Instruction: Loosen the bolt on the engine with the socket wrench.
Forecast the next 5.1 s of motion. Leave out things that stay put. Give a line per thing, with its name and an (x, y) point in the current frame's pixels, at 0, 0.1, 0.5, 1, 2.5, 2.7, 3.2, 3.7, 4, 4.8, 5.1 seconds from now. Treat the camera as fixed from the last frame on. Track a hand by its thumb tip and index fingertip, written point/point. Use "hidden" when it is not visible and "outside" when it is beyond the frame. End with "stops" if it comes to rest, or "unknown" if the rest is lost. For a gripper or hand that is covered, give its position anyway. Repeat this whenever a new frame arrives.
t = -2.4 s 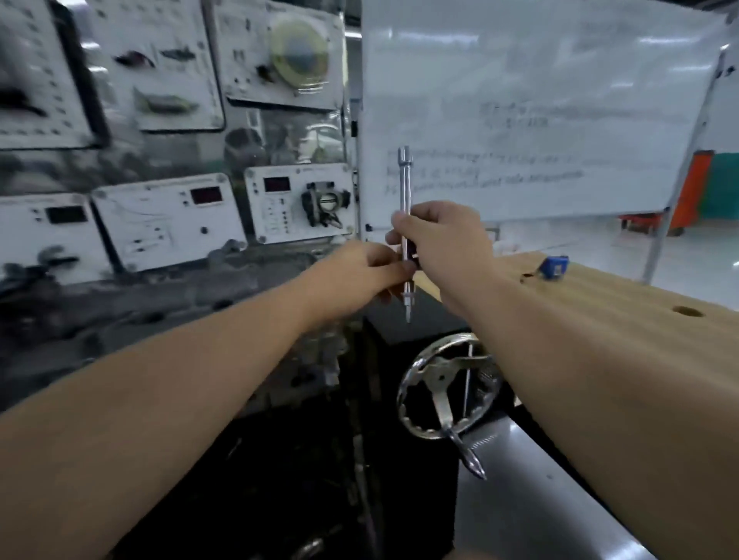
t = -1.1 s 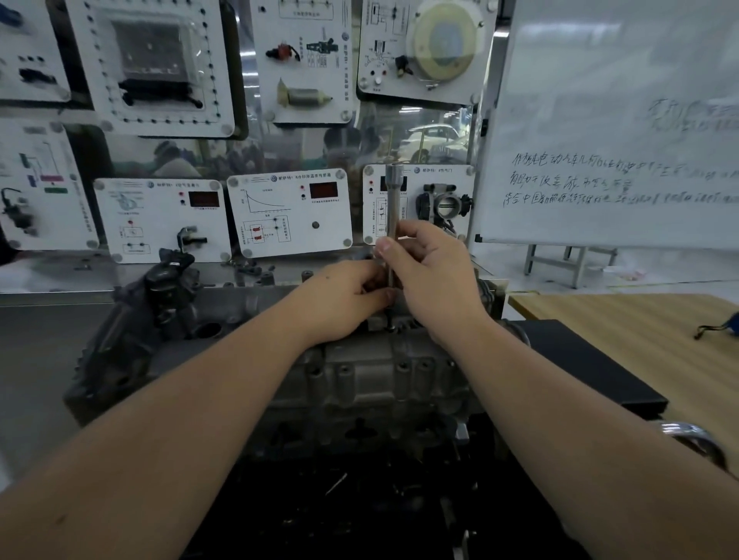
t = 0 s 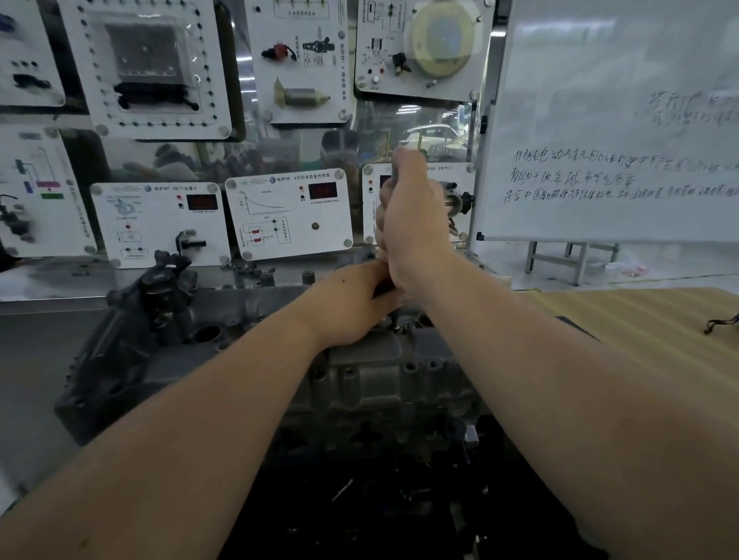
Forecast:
left hand: (407, 288)/(405, 295) (408, 289)/(393, 300) (403, 289)/(403, 289) (399, 287)/(406, 279) (405, 284)/(415, 278) (405, 284)/(416, 284) (405, 285)/(413, 282) (404, 284)/(411, 287) (406, 286)/(412, 292) (406, 283)/(415, 281) (406, 288)/(413, 283)
right hand: (391, 159)/(404, 205) (391, 157)/(407, 202) (375, 206)/(374, 220) (369, 214)/(380, 228) (387, 204)/(392, 225) (390, 203)/(387, 232) (380, 206)/(379, 221) (378, 209)/(392, 204) (391, 205)/(387, 219) (398, 203)/(391, 206) (389, 205)/(391, 224)

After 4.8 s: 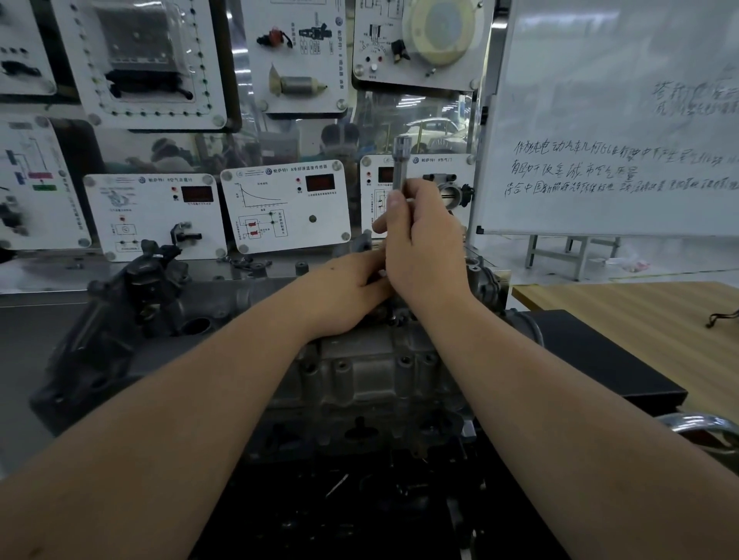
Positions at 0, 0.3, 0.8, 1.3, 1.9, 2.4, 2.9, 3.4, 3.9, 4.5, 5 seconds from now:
left hand: (402, 274)/(412, 272) (402, 279)/(409, 273) (404, 284)/(408, 284) (400, 269)/(405, 286) (400, 277)/(406, 279) (399, 278)/(400, 287) (405, 280)/(404, 284) (402, 277)/(399, 291) (399, 278)/(394, 292) (398, 277)/(402, 289) (397, 277)/(402, 292)
right hand: (393, 191)/(387, 194) (384, 193)/(386, 213) (389, 195)/(385, 193) (388, 193)/(379, 223) (373, 196)/(386, 186) (371, 197)/(383, 203) (381, 191)/(385, 209) (386, 188)/(383, 215) (384, 191)/(383, 215) (381, 194)/(373, 219) (383, 195)/(380, 212)

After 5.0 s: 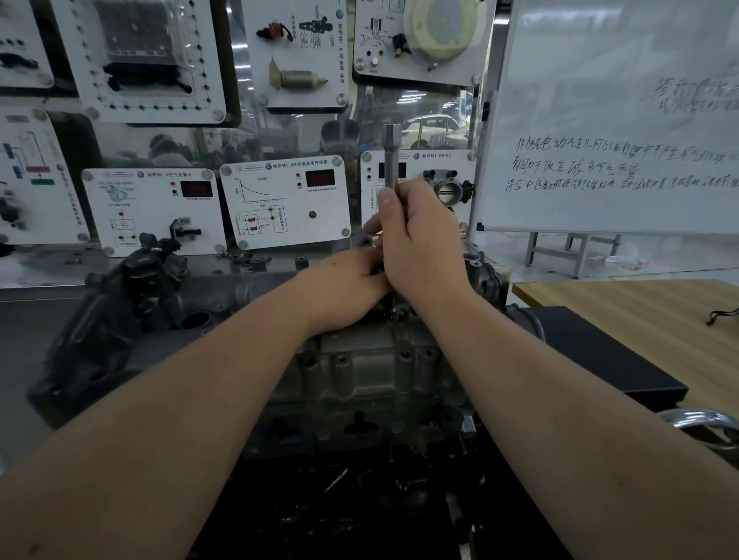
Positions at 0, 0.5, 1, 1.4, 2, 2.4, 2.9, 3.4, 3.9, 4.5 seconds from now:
right hand: (384, 188)/(380, 206) (385, 188)/(377, 215) (385, 183)/(375, 217) (387, 186)/(380, 214) (387, 184)/(379, 208) (384, 183)/(376, 219) (374, 184)/(374, 207) (376, 186)/(374, 204) (382, 182)/(376, 209) (377, 185)/(386, 186)

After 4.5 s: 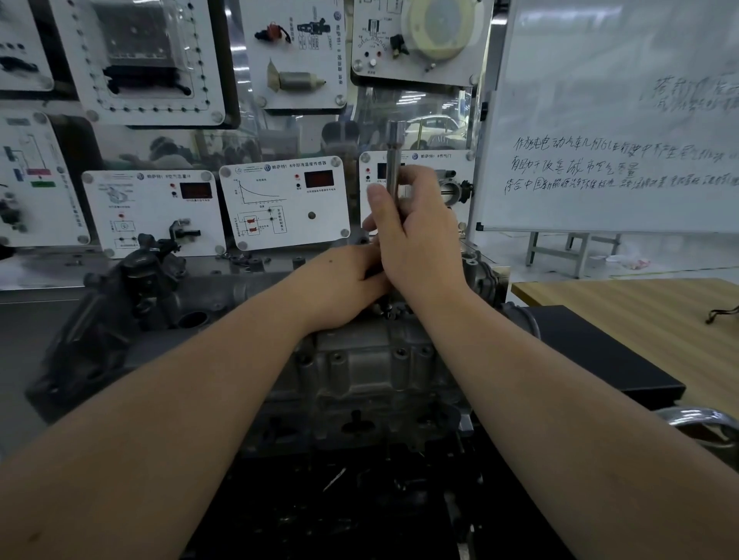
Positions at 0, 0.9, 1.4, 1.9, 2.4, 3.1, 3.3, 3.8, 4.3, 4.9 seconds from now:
right hand: (373, 185)/(381, 186) (367, 187)/(376, 188) (367, 188)/(372, 188) (373, 184)/(380, 185) (378, 182)/(383, 180) (386, 183)/(372, 197) (370, 185)/(377, 184) (366, 189)/(373, 185) (384, 181)/(371, 201) (369, 186)/(375, 189)

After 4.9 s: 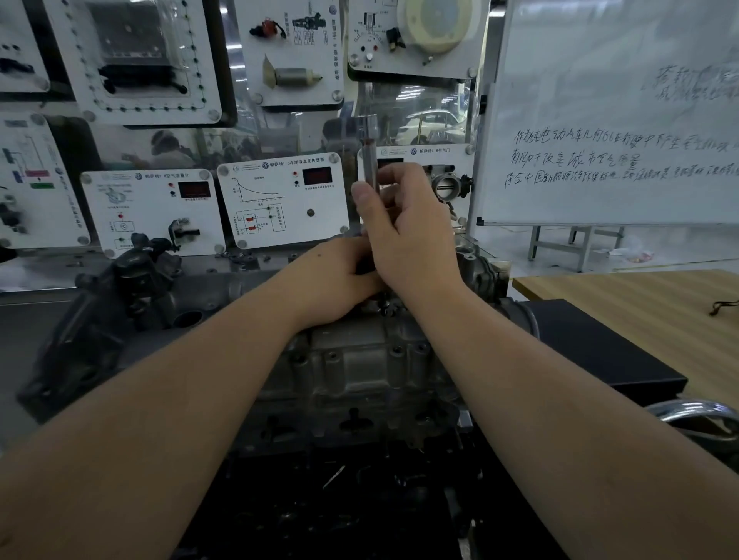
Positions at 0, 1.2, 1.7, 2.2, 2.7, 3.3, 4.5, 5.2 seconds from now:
chrome socket wrench extension bar: (373, 203) (382, 203) (380, 203) (373, 203) (376, 203) (377, 202) (387, 187) (550, 183)
left hand: (394, 269)/(395, 271) (396, 270)/(397, 278) (396, 271)/(393, 279) (397, 270)/(397, 273) (400, 271)/(400, 274) (397, 274)/(399, 276) (388, 302)/(391, 289) (450, 218)/(444, 229)
right hand: (362, 181)/(369, 183) (381, 173)/(368, 188) (372, 176)/(367, 188) (364, 181)/(370, 177) (370, 181)/(373, 183) (375, 182)/(365, 206) (377, 176)/(372, 194) (547, 132)/(523, 167)

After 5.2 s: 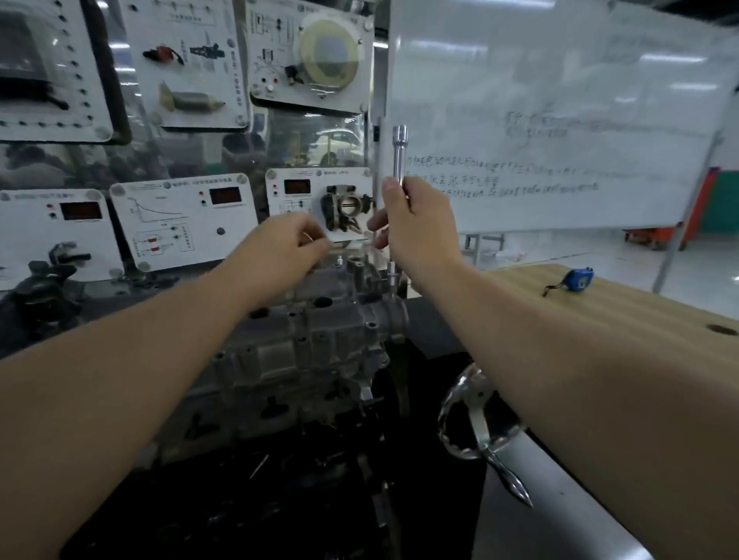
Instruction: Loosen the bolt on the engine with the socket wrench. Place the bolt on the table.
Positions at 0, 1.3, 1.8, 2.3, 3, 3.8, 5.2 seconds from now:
chrome socket wrench extension bar: (396, 210) outside outside (479, 230) (350, 231) (350, 232) (343, 233)
left hand: (334, 236)/(329, 244) outside outside (489, 272)/(484, 296) (355, 265)/(346, 278) (356, 267)/(337, 281) (343, 273)/(347, 276)
right hand: (389, 176)/(377, 199) outside outside (474, 190)/(462, 211) (338, 204)/(326, 210) (344, 213)/(333, 214) (339, 200)/(329, 217)

